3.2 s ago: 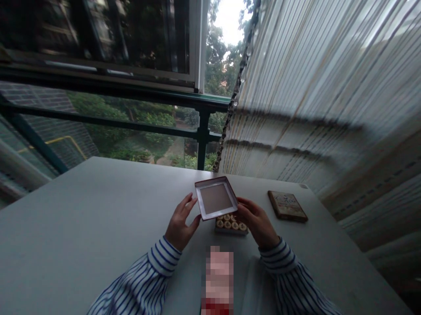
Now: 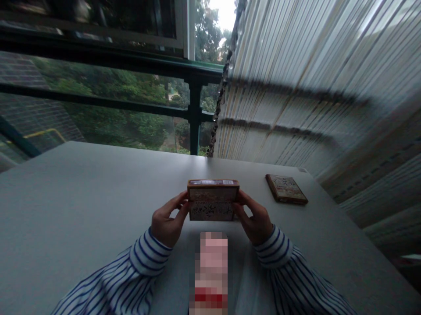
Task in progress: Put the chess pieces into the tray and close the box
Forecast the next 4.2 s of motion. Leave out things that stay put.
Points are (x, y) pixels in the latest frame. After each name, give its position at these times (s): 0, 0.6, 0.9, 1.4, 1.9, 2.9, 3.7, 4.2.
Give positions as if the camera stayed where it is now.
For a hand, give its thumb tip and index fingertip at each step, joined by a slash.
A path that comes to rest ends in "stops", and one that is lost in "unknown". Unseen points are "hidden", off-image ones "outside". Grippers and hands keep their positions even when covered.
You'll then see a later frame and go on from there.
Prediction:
Chinese chess box lid: (212, 200) (208, 196) (208, 195) (208, 195) (210, 199) (213, 204) (211, 207) (209, 211)
right hand: (235, 205)/(233, 188) (234, 206)/(233, 188) (232, 207)/(230, 191) (233, 205)/(231, 192) (236, 203)/(231, 190) (238, 205)/(232, 192) (237, 206)/(229, 195) (235, 211)/(226, 199)

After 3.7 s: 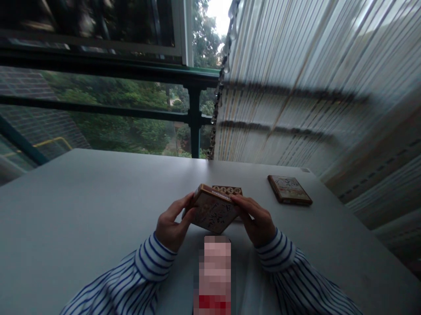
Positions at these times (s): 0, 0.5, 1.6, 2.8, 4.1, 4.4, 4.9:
left hand: (195, 210)/(192, 194) (193, 208)/(192, 195) (187, 199)/(184, 193) (186, 202)/(184, 195) (193, 207)/(191, 196) (194, 209)/(186, 188) (192, 212)/(191, 195)
right hand: (239, 208)/(231, 197) (237, 212)/(227, 201) (232, 213)/(228, 194) (237, 208)/(234, 192) (241, 205)/(240, 190) (243, 206)/(239, 192) (239, 210)/(239, 190)

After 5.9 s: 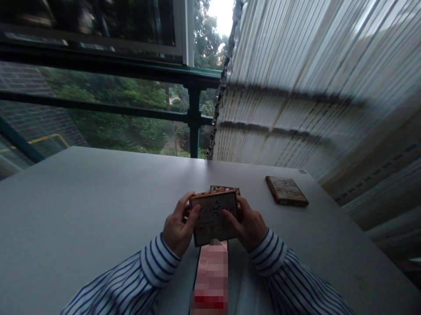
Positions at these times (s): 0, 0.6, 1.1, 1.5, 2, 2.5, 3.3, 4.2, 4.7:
Chinese chess box lid: (214, 218) (205, 209) (211, 196) (216, 194) (204, 187) (206, 190) (211, 196) (217, 199) (226, 193)
left hand: (199, 207)/(194, 193) (195, 200)/(180, 187) (199, 207)/(184, 185) (204, 218)/(206, 199) (196, 209)/(192, 191) (198, 211)/(195, 193) (200, 215)/(196, 193) (194, 206)/(194, 191) (207, 188)/(207, 177)
right hand: (225, 211)/(230, 197) (221, 231)/(226, 192) (227, 222)/(228, 195) (229, 219)/(232, 194) (222, 250)/(221, 224) (227, 225)/(230, 219) (233, 215)/(229, 201) (240, 211)/(238, 196) (249, 199)/(247, 187)

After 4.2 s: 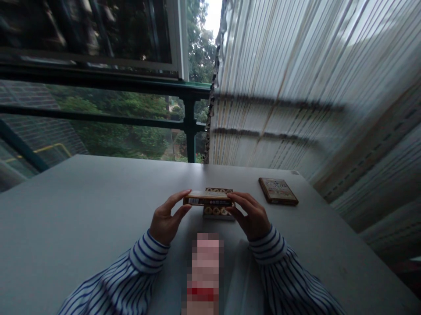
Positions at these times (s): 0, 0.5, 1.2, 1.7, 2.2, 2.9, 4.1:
Chinese chess box lid: (209, 199) (216, 193) (220, 178) (220, 177) (219, 175) (223, 178) (222, 181)
left hand: (188, 206)/(189, 192) (199, 189)/(200, 179) (203, 170)/(209, 163) (203, 180)/(207, 171) (202, 177)/(206, 169) (208, 179)/(212, 172) (207, 181)/(211, 175)
right hand: (230, 209)/(227, 195) (238, 198)/(236, 187) (240, 176)/(238, 167) (239, 187)/(236, 177) (237, 183)/(233, 172) (241, 184)/(237, 175) (238, 184)/(234, 177)

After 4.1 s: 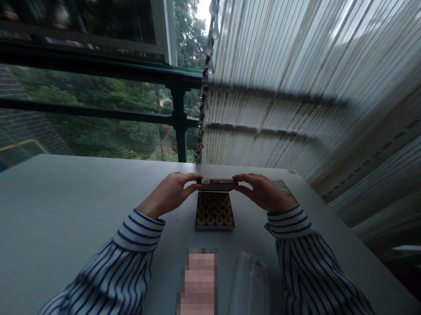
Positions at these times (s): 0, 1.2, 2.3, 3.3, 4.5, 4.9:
Chinese chess box lid: (217, 185) (217, 186) (217, 188) (216, 190) (216, 193) (216, 195)
left hand: (199, 185)/(204, 177) (200, 186)/(204, 179) (199, 188)/(204, 182) (200, 191)/(204, 186) (199, 195)/(202, 190) (201, 199)/(203, 194)
right hand: (236, 188)/(231, 179) (235, 189)/(230, 182) (235, 191)/(231, 184) (235, 196)/(231, 188) (235, 198)/(231, 192) (235, 201)/(232, 195)

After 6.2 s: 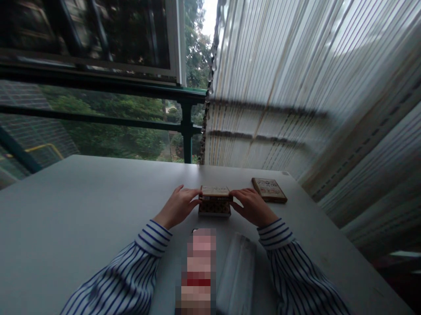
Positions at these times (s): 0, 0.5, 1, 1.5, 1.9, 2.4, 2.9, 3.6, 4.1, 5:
left hand: (200, 201)/(204, 194) (200, 205)/(203, 196) (199, 207)/(203, 199) (198, 210)/(203, 202) (199, 212)/(203, 203) (199, 212)/(204, 205) (199, 213)/(204, 207) (202, 215)/(205, 207) stops
right hand: (231, 204)/(229, 197) (232, 206)/(228, 198) (232, 209)/(229, 201) (232, 211)/(228, 203) (233, 211)/(228, 204) (233, 213)/(228, 206) (232, 214)/(228, 208) (231, 216)/(227, 209) (230, 214)/(226, 210) (229, 212)/(224, 205)

